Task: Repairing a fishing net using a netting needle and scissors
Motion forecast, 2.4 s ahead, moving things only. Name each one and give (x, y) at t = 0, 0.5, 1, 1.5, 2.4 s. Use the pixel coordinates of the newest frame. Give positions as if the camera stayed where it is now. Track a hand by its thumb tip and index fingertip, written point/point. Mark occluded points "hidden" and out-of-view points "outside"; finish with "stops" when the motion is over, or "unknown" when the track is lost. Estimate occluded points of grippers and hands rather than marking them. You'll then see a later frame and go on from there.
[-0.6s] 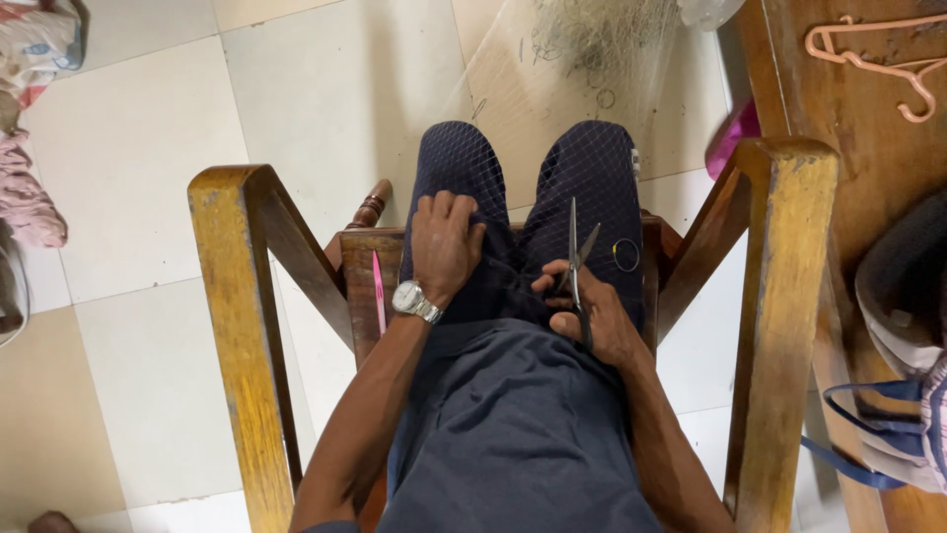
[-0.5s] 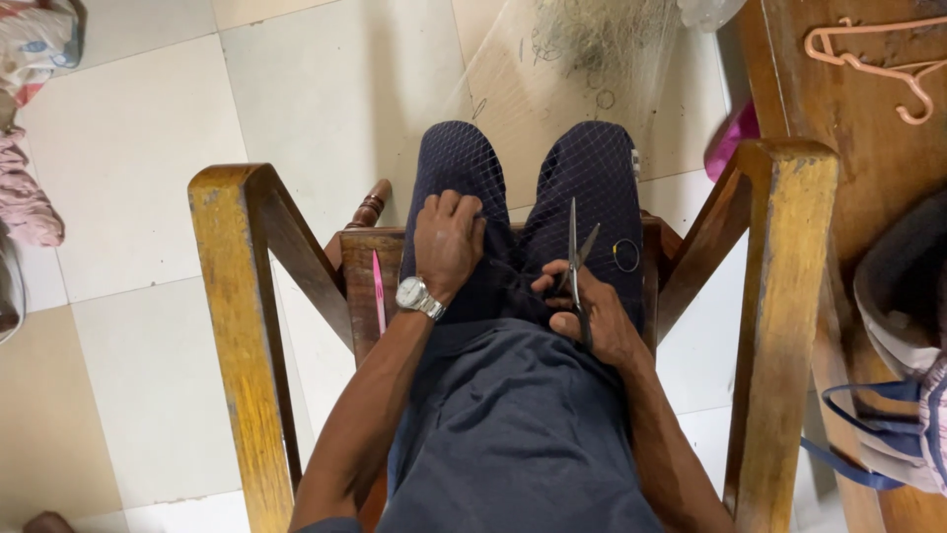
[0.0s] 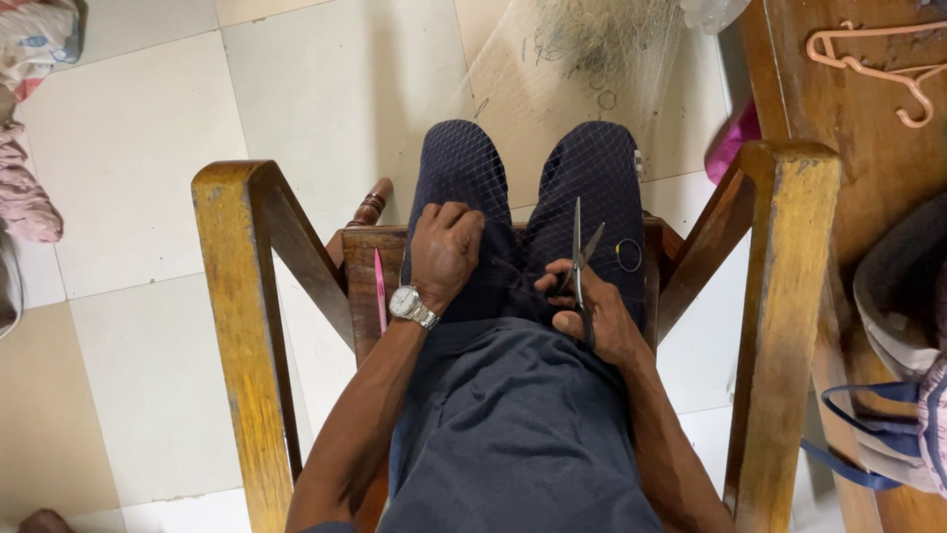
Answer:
left hand: (481, 220)/(479, 226) (480, 225)/(477, 231) (479, 228)/(479, 228) (510, 242)/(514, 232) (500, 241)/(506, 243)

